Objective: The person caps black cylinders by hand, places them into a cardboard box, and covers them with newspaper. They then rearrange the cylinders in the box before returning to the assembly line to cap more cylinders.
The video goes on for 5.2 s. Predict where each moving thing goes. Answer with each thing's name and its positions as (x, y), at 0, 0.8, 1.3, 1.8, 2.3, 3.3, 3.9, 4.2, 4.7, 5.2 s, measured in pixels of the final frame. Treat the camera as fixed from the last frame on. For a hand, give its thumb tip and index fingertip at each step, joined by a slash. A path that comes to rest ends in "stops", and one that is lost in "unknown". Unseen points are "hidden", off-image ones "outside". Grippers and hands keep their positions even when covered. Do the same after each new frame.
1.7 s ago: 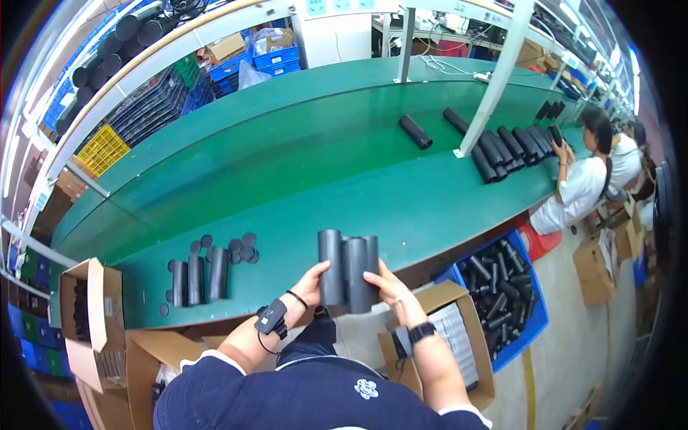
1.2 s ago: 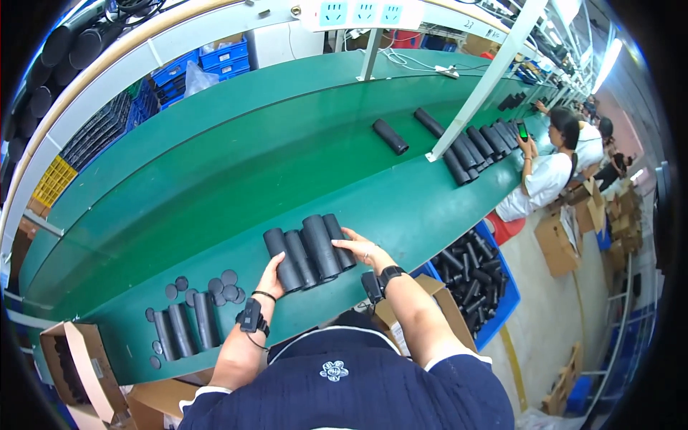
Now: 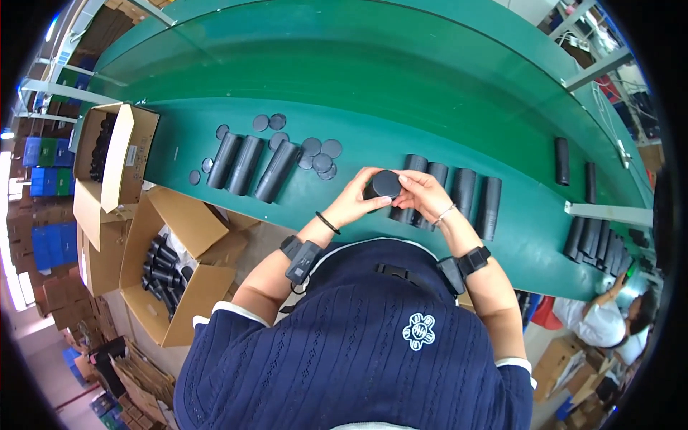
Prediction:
round black cap: (387, 184) (385, 177) (384, 174) (376, 182) (373, 183) (385, 171) (381, 177) (380, 176) (378, 172) (382, 167)
left hand: (389, 202)/(384, 168) (386, 199)/(381, 164) (385, 194)/(382, 160) (376, 201)/(378, 164) (374, 190)/(375, 167) (388, 194)/(380, 161) (380, 185)/(381, 160) (383, 193)/(381, 162) (382, 189)/(372, 159) (383, 184)/(375, 158)
right hand: (401, 178)/(391, 174) (380, 198)/(386, 163) (381, 195)/(385, 162) (376, 202)/(379, 163) (380, 187)/(374, 166) (381, 195)/(384, 157) (386, 182)/(381, 160) (383, 184)/(380, 159) (372, 191)/(379, 153) (377, 186)/(380, 149)

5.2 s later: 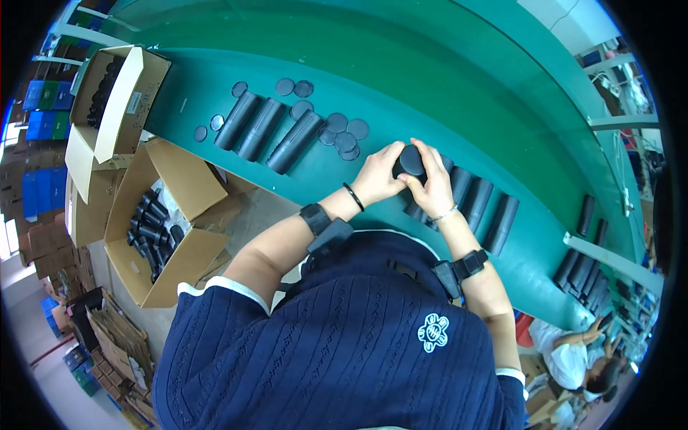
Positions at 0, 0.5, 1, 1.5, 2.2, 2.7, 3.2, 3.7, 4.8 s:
black cylinder: (402, 168) (405, 167) (408, 168) (405, 171) (382, 170) (382, 169) (379, 172) (396, 183) (392, 182)
round black cap: (412, 160) (416, 163) (421, 162) (418, 165) (421, 177) (419, 178) (418, 180) (412, 165) (410, 167)
left hand: (408, 178)/(406, 149) (413, 178)/(414, 143) (416, 178)/(413, 147) (417, 184)/(413, 149) (400, 187)/(409, 162) (399, 188)/(412, 167) (395, 187)/(407, 166) (410, 192)/(402, 157) (404, 189)/(398, 166)
right hand: (403, 179)/(415, 141) (405, 179)/(420, 142) (407, 177)/(421, 142) (408, 182)/(418, 146) (422, 189)/(422, 165) (427, 189)/(426, 174) (420, 191)/(419, 170) (406, 185)/(411, 153) (402, 183)/(409, 155)

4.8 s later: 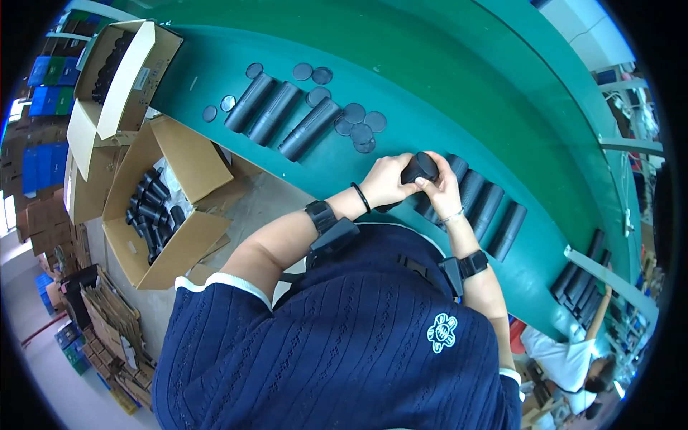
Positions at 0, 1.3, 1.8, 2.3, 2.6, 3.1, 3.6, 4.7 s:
black cylinder: (406, 178) (398, 178) (412, 172) (380, 173) (374, 172) (354, 174) (314, 175) (410, 189)
round black cap: (426, 166) (419, 173) (428, 168) (418, 178) (411, 181) (408, 170) (363, 150) (365, 152)
round black cap: (361, 133) (361, 133) (361, 133) (361, 133) (361, 133) (361, 133) (357, 133) (442, 189)
left hand: (418, 187)/(413, 163) (402, 194)/(403, 166) (421, 189)/(416, 159) (403, 193)/(405, 166) (394, 188)/(401, 166) (379, 187)/(379, 165) (326, 172)/(319, 147) (415, 210)/(424, 171)
right hand: (416, 180)/(425, 153) (420, 191)/(419, 159) (414, 184)/(423, 151) (419, 189)/(414, 163) (411, 191)/(409, 169) (413, 167)/(403, 155) (360, 143)/(364, 122) (440, 205)/(444, 168)

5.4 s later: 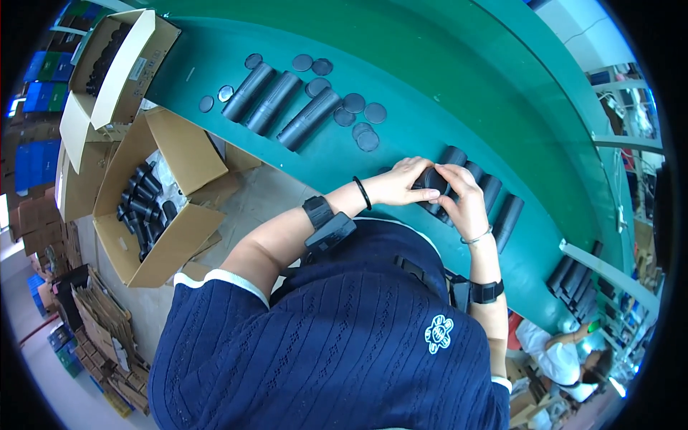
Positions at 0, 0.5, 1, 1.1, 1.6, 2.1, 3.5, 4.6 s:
black cylinder: (421, 183) (423, 181) (421, 180) (420, 180) (421, 178) (486, 168) (593, 213) (593, 213)
black cylinder: (440, 177) (440, 177) (440, 177) (440, 177) (440, 177) (440, 177) (452, 184) (554, 180)
round black cap: (434, 182) (434, 181) (433, 180) (432, 180) (421, 188) (413, 135) hidden hidden
left hand: (435, 198)/(433, 168) (435, 197)/(432, 168) (435, 199)/(433, 170) (434, 199)/(432, 170) (424, 199)/(426, 161) (420, 135)/(432, 127) (458, 214)/(464, 185) (452, 208)/(463, 174)
right hand: (440, 199)/(440, 169) (436, 199)/(439, 169) (435, 201)/(438, 170) (434, 200)/(436, 169) (427, 182)/(421, 167) (420, 197)/(428, 154) (465, 196)/(467, 186) (547, 190)/(554, 196)

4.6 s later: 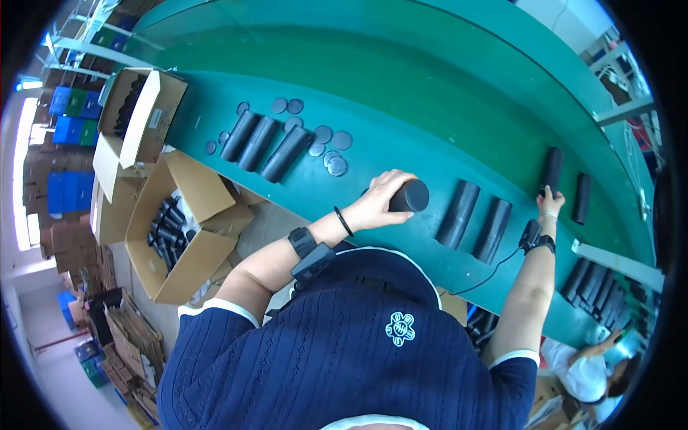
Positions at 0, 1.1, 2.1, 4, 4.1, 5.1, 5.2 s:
black cylinder: (552, 172) (588, 210) stops
black cylinder: (400, 196) (456, 198) (561, 173) stops
black cylinder: (458, 214) (458, 214) (416, 188) (517, 132) stops
black cylinder: (492, 229) (492, 229) (492, 229) (430, 207) (429, 204) (413, 189) (418, 187)
left hand: (408, 218)/(414, 182) (451, 162)/(461, 161) (427, 215)/(437, 184) (430, 217)/(437, 186) (429, 219)/(435, 186) (414, 207)/(418, 172) (418, 206)/(421, 176)
right hand: (546, 185)/(557, 190) (441, 228)/(457, 190) (449, 194)/(444, 188) (432, 224)/(453, 193) (434, 221)/(452, 191) (429, 188)/(426, 172) (420, 199)/(431, 171)

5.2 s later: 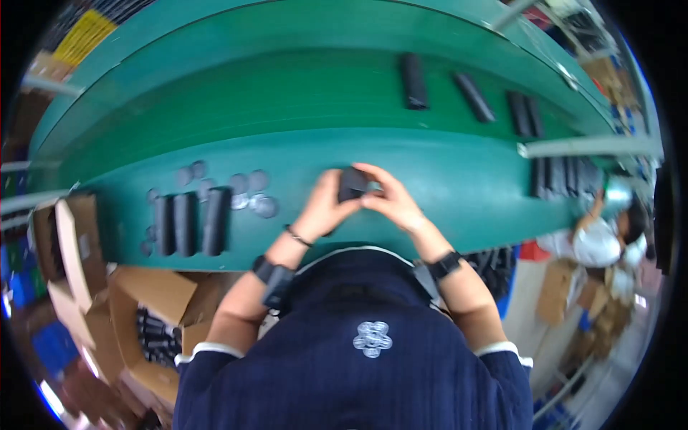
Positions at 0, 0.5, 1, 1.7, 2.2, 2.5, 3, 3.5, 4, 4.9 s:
black cylinder: (353, 185) (354, 204) (350, 183) (399, 82) (399, 82) (399, 82) (399, 82) (399, 82) hidden hidden
newspaper sheet: hidden hidden hidden hidden (410, 312) (410, 312) (411, 320) (398, 368) (276, 423) (199, 344)
left hand: (362, 205)/(350, 175) (356, 219)/(344, 183) (350, 191)/(333, 172) (281, 222)/(284, 220) (390, 273)/(392, 276) (346, 303)/(345, 304) (338, 330)/(333, 328) (352, 312)/(348, 308) (366, 319)/(366, 315) (304, 365)/(306, 361)
right hand: (361, 199)/(358, 166) (354, 223)/(346, 186) (356, 215)/(358, 169) (416, 157)/(420, 146) (362, 353)/(360, 353) (365, 346)/(364, 345) (372, 318)/(371, 320) (380, 354)/(390, 353) (240, 396)/(239, 401) (185, 327)/(182, 323)

